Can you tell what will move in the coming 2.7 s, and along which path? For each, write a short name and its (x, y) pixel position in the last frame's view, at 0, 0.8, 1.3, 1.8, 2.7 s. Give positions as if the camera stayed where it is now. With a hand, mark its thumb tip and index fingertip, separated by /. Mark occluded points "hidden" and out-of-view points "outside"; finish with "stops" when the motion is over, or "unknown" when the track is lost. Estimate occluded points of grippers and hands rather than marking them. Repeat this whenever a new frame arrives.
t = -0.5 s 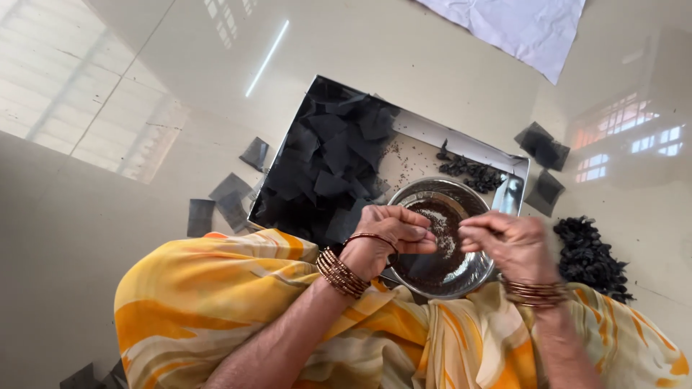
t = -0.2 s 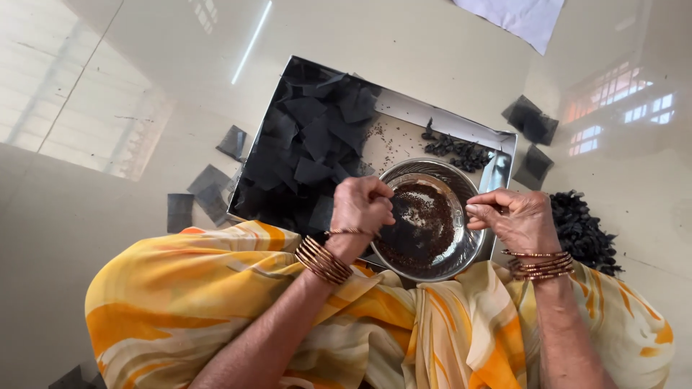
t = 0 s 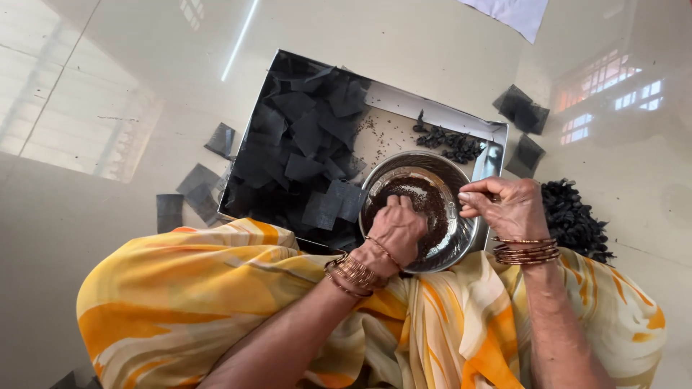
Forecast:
small black fabric square: (401, 223) (417, 192) (419, 194) (421, 201) (426, 200)
left hand: (403, 232)/(410, 223) (417, 210)/(414, 183) (417, 217)/(417, 200) (420, 221)/(422, 188) (415, 203)/(426, 189)
right hand: (464, 195)/(461, 189) (433, 205)/(429, 201) (432, 205)/(428, 200) (438, 195)/(434, 189) (436, 204)/(431, 200)

